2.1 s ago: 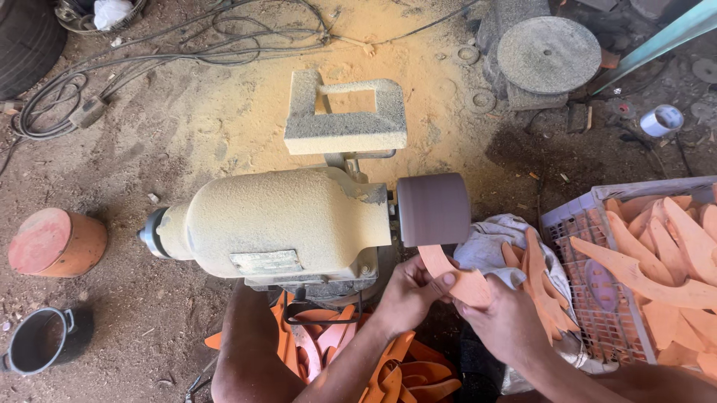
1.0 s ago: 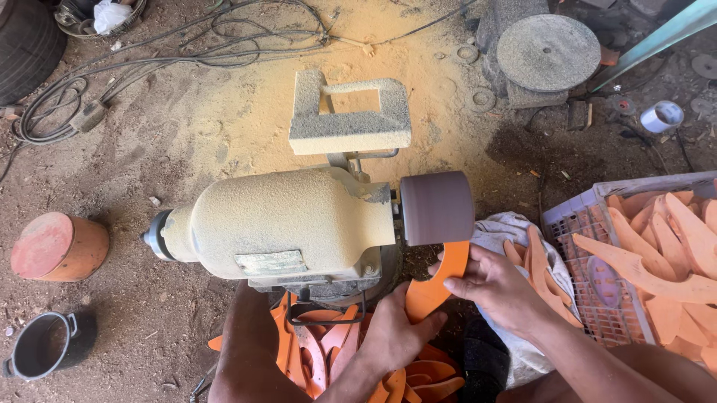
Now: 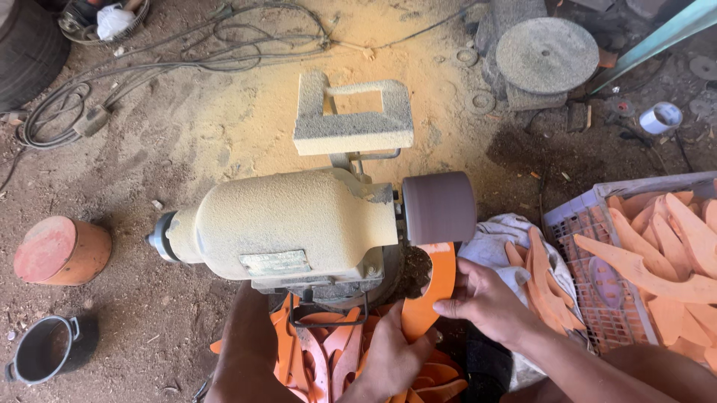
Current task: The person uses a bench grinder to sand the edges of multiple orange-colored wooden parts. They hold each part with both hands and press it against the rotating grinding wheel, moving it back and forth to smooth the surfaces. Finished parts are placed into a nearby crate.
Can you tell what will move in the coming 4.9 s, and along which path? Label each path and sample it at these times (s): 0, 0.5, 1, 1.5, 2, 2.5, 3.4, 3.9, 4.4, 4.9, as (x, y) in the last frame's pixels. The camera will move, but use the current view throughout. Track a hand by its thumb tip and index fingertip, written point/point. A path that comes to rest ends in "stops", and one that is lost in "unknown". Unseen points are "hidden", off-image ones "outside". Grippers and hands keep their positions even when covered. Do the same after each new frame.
curved orange wooden part: (438, 289) (432, 265) (444, 309) (435, 264) (446, 311) (440, 306) (431, 258) (429, 267) (436, 258) (443, 278)
left hand: (434, 331)/(427, 301) (425, 303)/(419, 269) (433, 353)/(425, 317) (430, 303)/(422, 278) (434, 353)/(425, 321) (438, 346)/(426, 313) (451, 285)/(441, 254) (449, 302)/(439, 271) (453, 288)/(444, 251) (455, 322)/(445, 281)
right hand: (436, 307)/(429, 278) (433, 274)/(427, 249) (438, 327)/(431, 298) (437, 272)/(429, 247) (440, 326)/(432, 297) (434, 321)/(426, 291) (467, 280)/(442, 230) (465, 294)/(440, 247) (469, 274)/(447, 236) (469, 300)/(451, 265)

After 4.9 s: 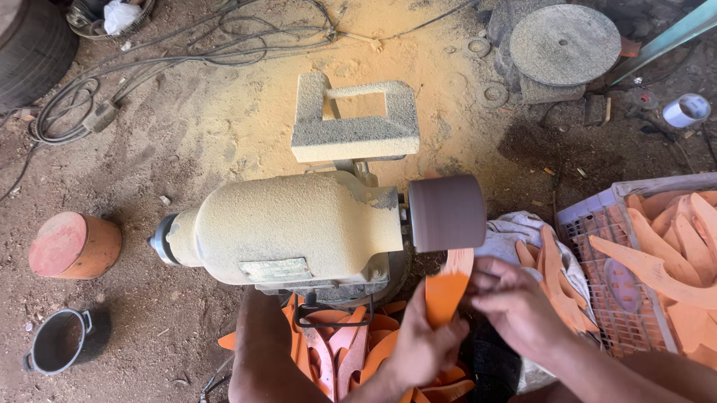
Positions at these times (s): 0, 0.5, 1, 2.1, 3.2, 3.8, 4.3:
curved orange wooden part: (450, 280) (445, 265) (443, 262) (490, 301) (450, 280) (463, 254) (450, 280)
left hand: (462, 326)/(453, 283) (460, 307)/(451, 267) (459, 301)/(449, 261) (426, 269)/(458, 284) (475, 310)/(480, 284) (466, 262)/(469, 253) (472, 305)/(474, 275)
right hand: (477, 303)/(459, 267) (474, 291)/(456, 247) (471, 281)/(455, 241) (514, 347)/(540, 291) (458, 320)/(479, 283) (451, 280)/(464, 253) (460, 314)/(477, 283)

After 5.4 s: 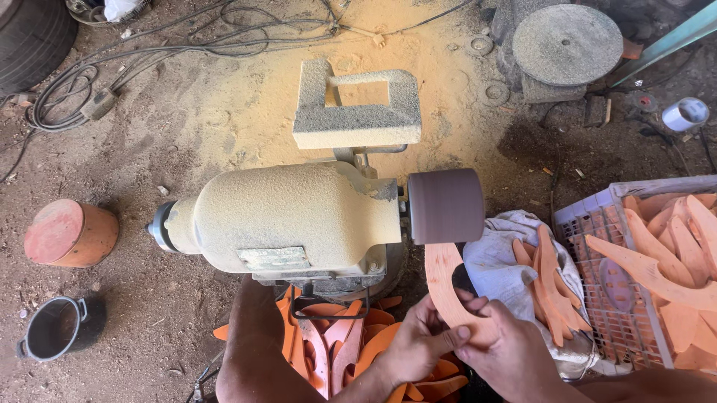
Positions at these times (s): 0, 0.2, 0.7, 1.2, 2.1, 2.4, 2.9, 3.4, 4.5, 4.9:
curved orange wooden part: (443, 293) (450, 271) (460, 263) (450, 304) (442, 309) (446, 305) (449, 321) (446, 319) (448, 280) (469, 313)
left hand: (469, 330)/(473, 297) (466, 297)/(469, 267) (468, 281)/(475, 254) (474, 346)/(477, 319) (450, 331)/(456, 318) (456, 315)/(462, 306) (461, 352)/(467, 343) (459, 342)/(464, 333) (457, 274)/(469, 262) (461, 354)/(454, 330)
right hand: (459, 345)/(472, 306) (450, 312)/(464, 277) (457, 294)/(471, 256) (459, 356)/(476, 322) (460, 289)/(479, 270) (456, 268)/(446, 247) (454, 303)/(447, 271) (447, 304)/(435, 268) (461, 264)/(445, 232) (474, 288)/(478, 283)

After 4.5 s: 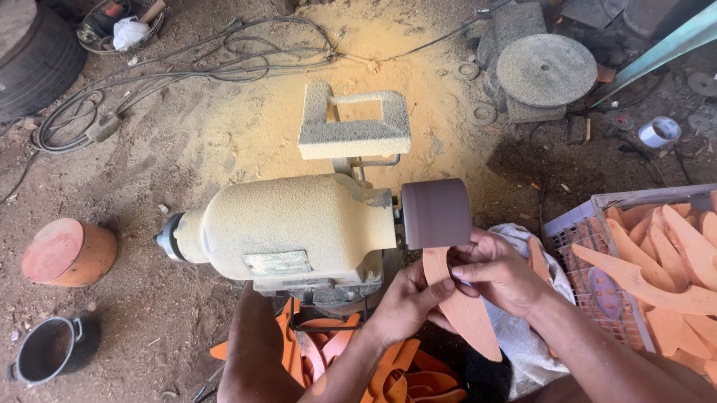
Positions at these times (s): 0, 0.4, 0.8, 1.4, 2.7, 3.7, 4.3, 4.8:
curved orange wooden part: (440, 280) (463, 318) (545, 270) (499, 256) stops
curved orange wooden part: hidden hidden hidden hidden (447, 299) (443, 310) (443, 268) (449, 314)
left hand: (451, 282)/(463, 270) (459, 363)/(451, 340) (456, 391)/(448, 363) outside (440, 328)/(439, 321) (440, 346)/(426, 333) (447, 292)/(433, 282) (450, 353)/(439, 340)
right hand: (455, 271)/(438, 242) (469, 299)/(473, 294) (567, 247)/(569, 223) (410, 370)/(403, 343) (450, 313)/(439, 289) (444, 326)/(429, 294) (449, 274)/(436, 245) (451, 330)/(439, 302)

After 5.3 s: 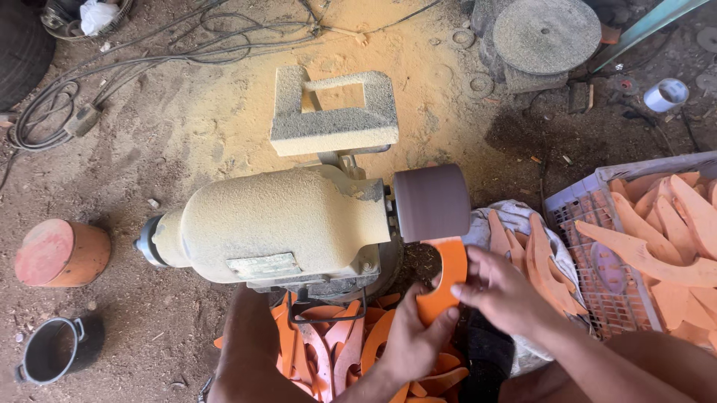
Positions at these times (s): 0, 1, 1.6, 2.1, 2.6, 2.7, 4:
curved orange wooden part: (451, 278) (446, 265) (453, 305) (444, 260) (453, 331) (450, 312) (438, 268)
left hand: (453, 312)/(441, 300) (447, 297)/(434, 285) (460, 343)/(445, 323) (447, 291)/(435, 280) (457, 363)/(447, 341) (452, 352)/(439, 328) (452, 294)/(439, 274)
right hand: (456, 290)/(445, 266) (448, 274)/(434, 241) (449, 317)/(436, 283) (449, 265)/(437, 234) (451, 344)/(438, 309) (447, 330)/(449, 293) (465, 307)/(435, 254)

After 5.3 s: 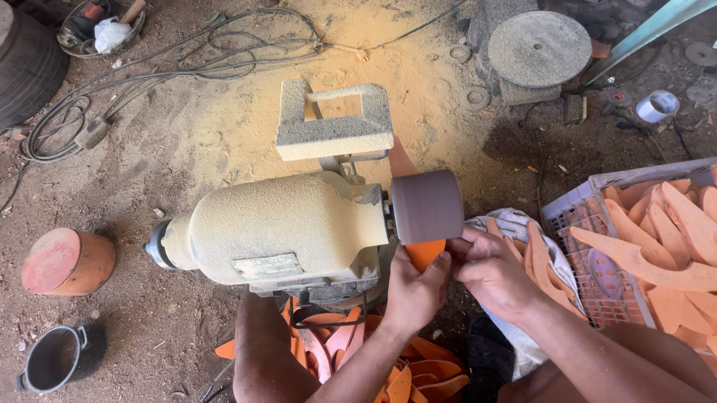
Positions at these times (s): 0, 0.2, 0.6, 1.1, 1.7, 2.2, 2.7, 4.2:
curved orange wooden part: (425, 251) (434, 263) (475, 327) (461, 275) (434, 244) (447, 267) (446, 279) (452, 247)
left hand: (444, 253)/(438, 250) (446, 284)/(436, 273) (433, 376)/(430, 360) (457, 307)/(463, 271) (451, 264)/(452, 240) (465, 279)/(475, 271) (469, 293)/(480, 285) (473, 260)/(471, 252)
right hand: (457, 277)/(431, 229) (463, 299)/(435, 252) (506, 299)/(490, 240) (468, 304)/(469, 284) (444, 252)/(438, 246) (469, 303)/(472, 283) (475, 323)/(478, 299) (466, 279)/(469, 264)

